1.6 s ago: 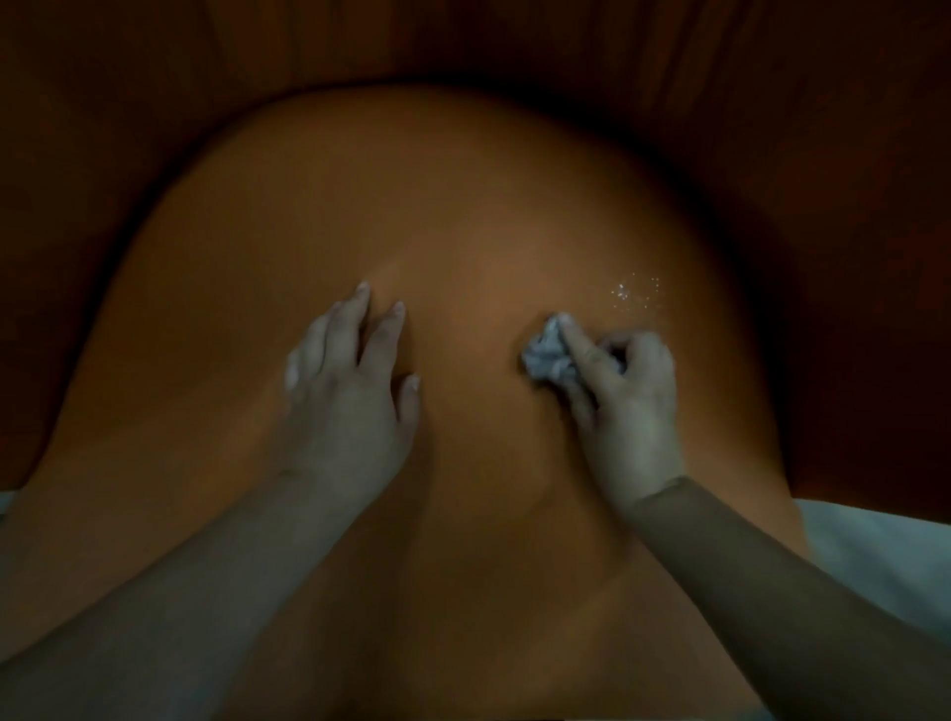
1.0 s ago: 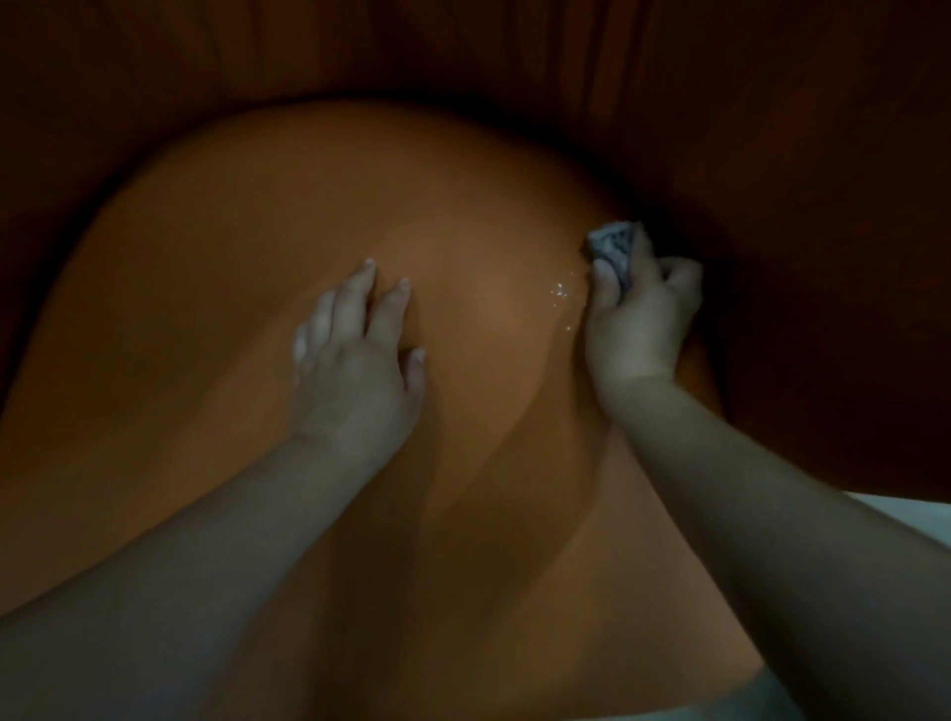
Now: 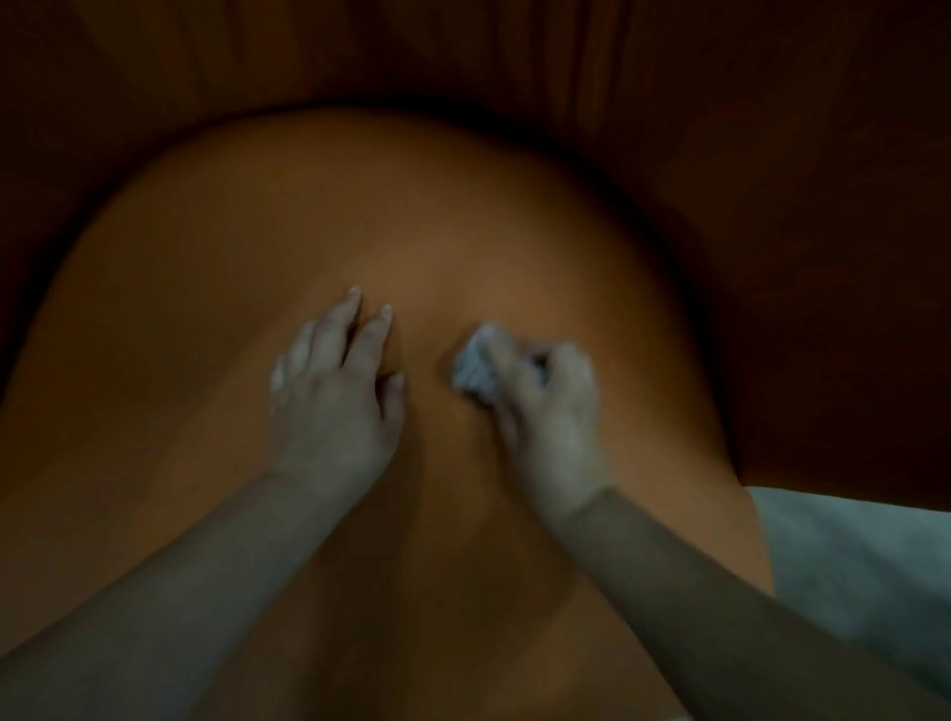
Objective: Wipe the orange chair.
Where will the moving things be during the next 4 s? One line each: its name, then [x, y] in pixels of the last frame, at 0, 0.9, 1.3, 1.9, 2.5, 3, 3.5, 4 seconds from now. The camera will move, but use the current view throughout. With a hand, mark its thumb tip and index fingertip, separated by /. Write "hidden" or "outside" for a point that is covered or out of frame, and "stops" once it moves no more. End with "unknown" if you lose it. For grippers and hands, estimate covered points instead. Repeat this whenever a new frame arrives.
small gray cloth: [478, 366] [466, 487] [393, 503] [273, 530] outside hidden hidden hidden
left hand: [394, 375]/[379, 305] [241, 541]/[237, 467] [172, 562]/[150, 489] [121, 608]/[102, 521] outside unknown
right hand: [507, 383]/[506, 322] [463, 513]/[494, 466] unknown

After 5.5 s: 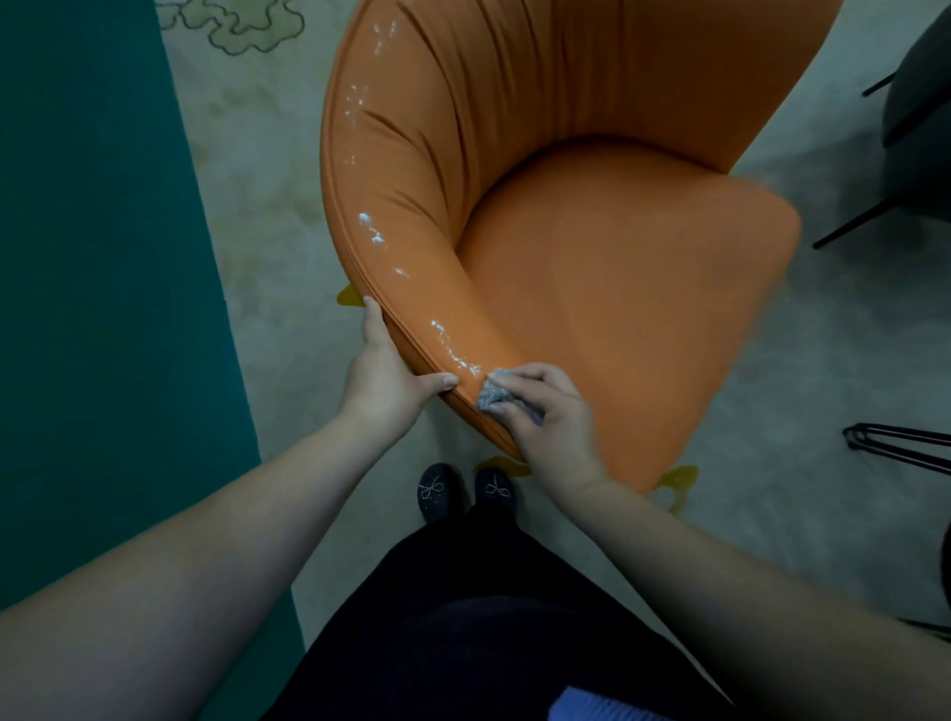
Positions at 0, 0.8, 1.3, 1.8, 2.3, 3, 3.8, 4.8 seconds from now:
small gray cloth: [505, 394] [482, 368] [474, 370] [439, 328] [420, 299] [394, 282] [368, 235] [349, 181]
left hand: [457, 377]/[364, 293] [430, 343]/[352, 280] [402, 309]/[337, 253] [378, 276]/[323, 201] [356, 236]/[319, 158] [354, 241]/[312, 151] [334, 212]/[308, 155] [335, 213]/[317, 138]
right hand: [499, 407]/[496, 377] [464, 371]/[473, 357] [459, 377]/[467, 359] [427, 339]/[436, 323] [404, 303]/[413, 290] [388, 292]/[390, 269] [367, 248]/[364, 222] [363, 197]/[342, 173]

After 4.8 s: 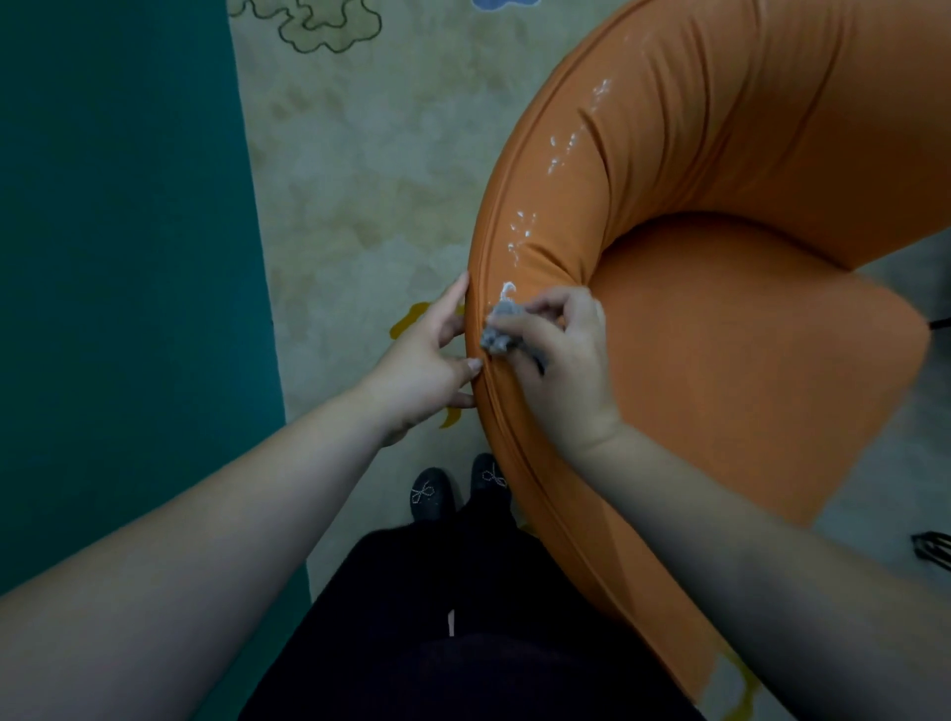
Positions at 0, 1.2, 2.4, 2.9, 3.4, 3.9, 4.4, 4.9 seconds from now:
small gray cloth: [504, 329] [511, 234] [569, 147] [576, 167] [586, 146] [591, 141] [603, 104] [598, 88]
left hand: [480, 361]/[466, 266] [500, 322]/[483, 190] [528, 131]/[530, 90] [530, 127]/[532, 90] [533, 126]/[532, 90] [529, 131]/[532, 93] [534, 125]/[536, 88] [537, 123]/[537, 86]
right hand: [516, 347]/[498, 321] [516, 250]/[505, 221] [565, 160]/[575, 121] [569, 185]/[580, 139] [585, 158]/[596, 115] [591, 154]/[600, 114] [590, 115]/[609, 87] [601, 92]/[615, 51]

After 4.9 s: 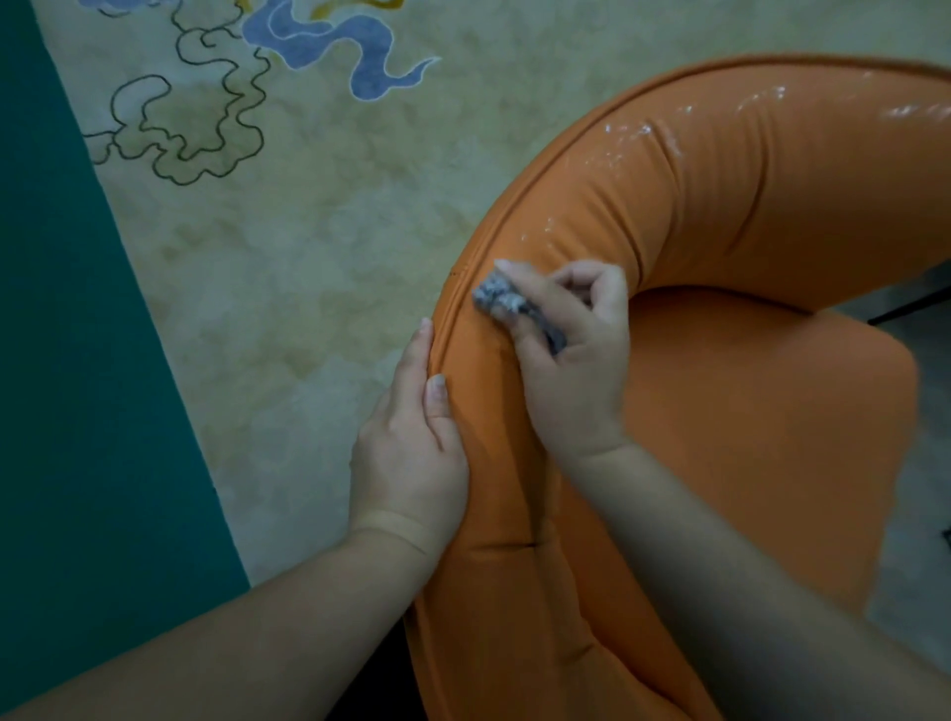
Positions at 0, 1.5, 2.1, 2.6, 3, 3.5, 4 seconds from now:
small gray cloth: [505, 300] [511, 269] [501, 352] [539, 337] [649, 257] [697, 135] [676, 89]
left hand: [439, 380]/[428, 314] [434, 375]/[427, 314] [431, 377]/[424, 314] [439, 370]/[430, 304] [517, 216]/[513, 164] [558, 128]/[573, 114] [552, 130]/[571, 113]
right hand: [511, 302]/[514, 258] [510, 284]/[508, 236] [519, 364]/[507, 312] [534, 350]/[549, 300] [636, 245]/[676, 196] [691, 124]/[737, 91] [674, 88]/[705, 56]

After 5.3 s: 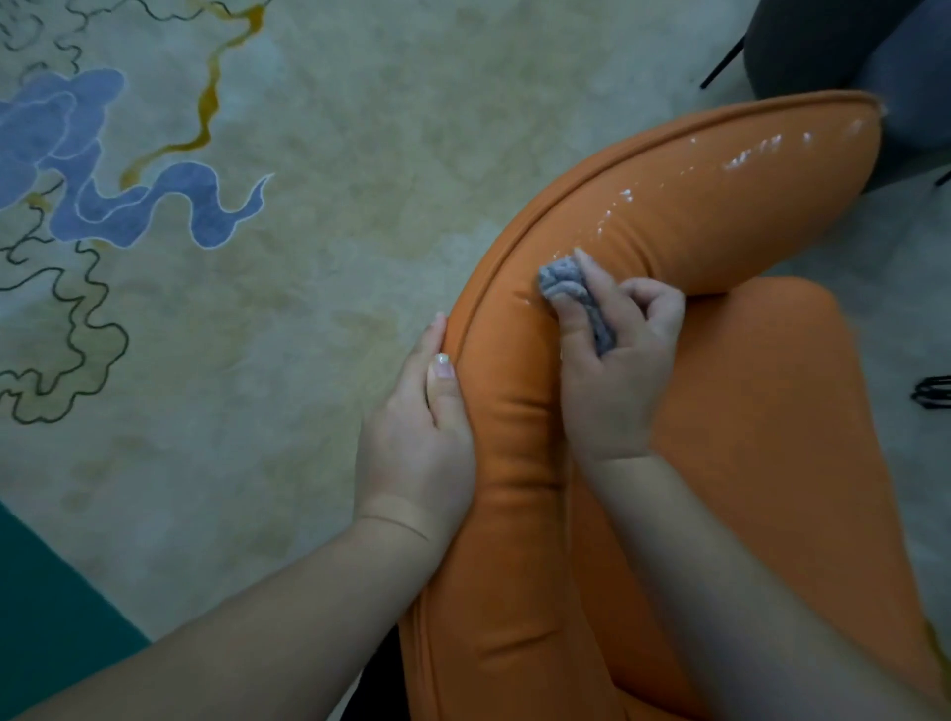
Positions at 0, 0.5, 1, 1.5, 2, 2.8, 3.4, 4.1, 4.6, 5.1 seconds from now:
small gray cloth: hidden hidden [540, 330] [572, 306] [584, 312] [613, 322] [621, 204] [561, 233] [574, 207] [620, 180]

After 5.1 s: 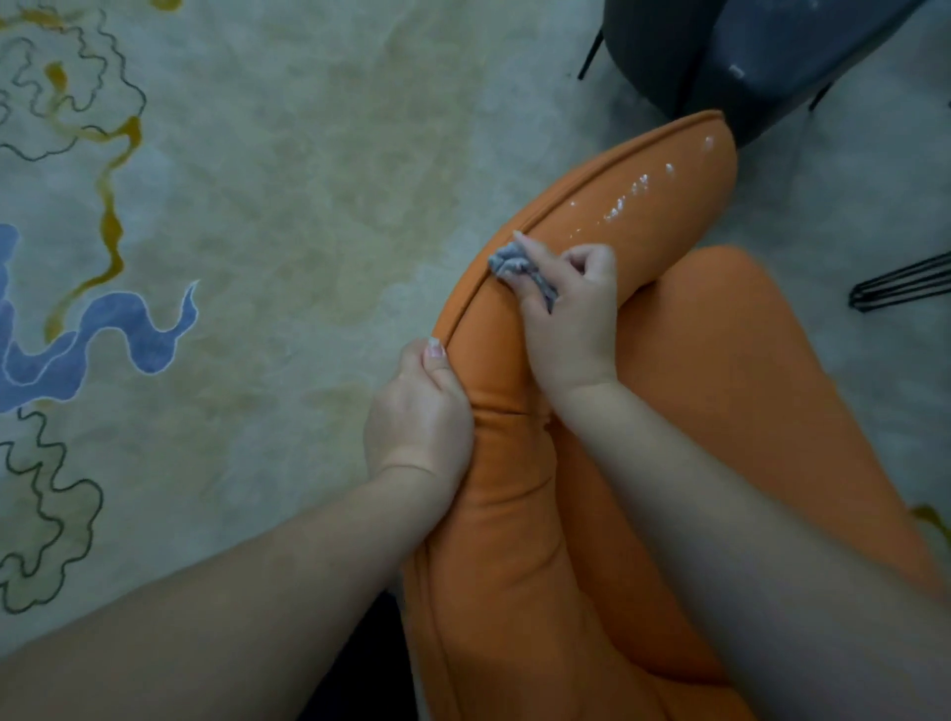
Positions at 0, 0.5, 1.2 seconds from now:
small gray cloth: [517, 266] [521, 342] [658, 176]
left hand: [426, 340]/[433, 344] [465, 349]/[457, 291] [524, 198]/[538, 185]
right hand: [513, 277]/[521, 234] [514, 348]/[533, 310] [649, 175]/[680, 154]

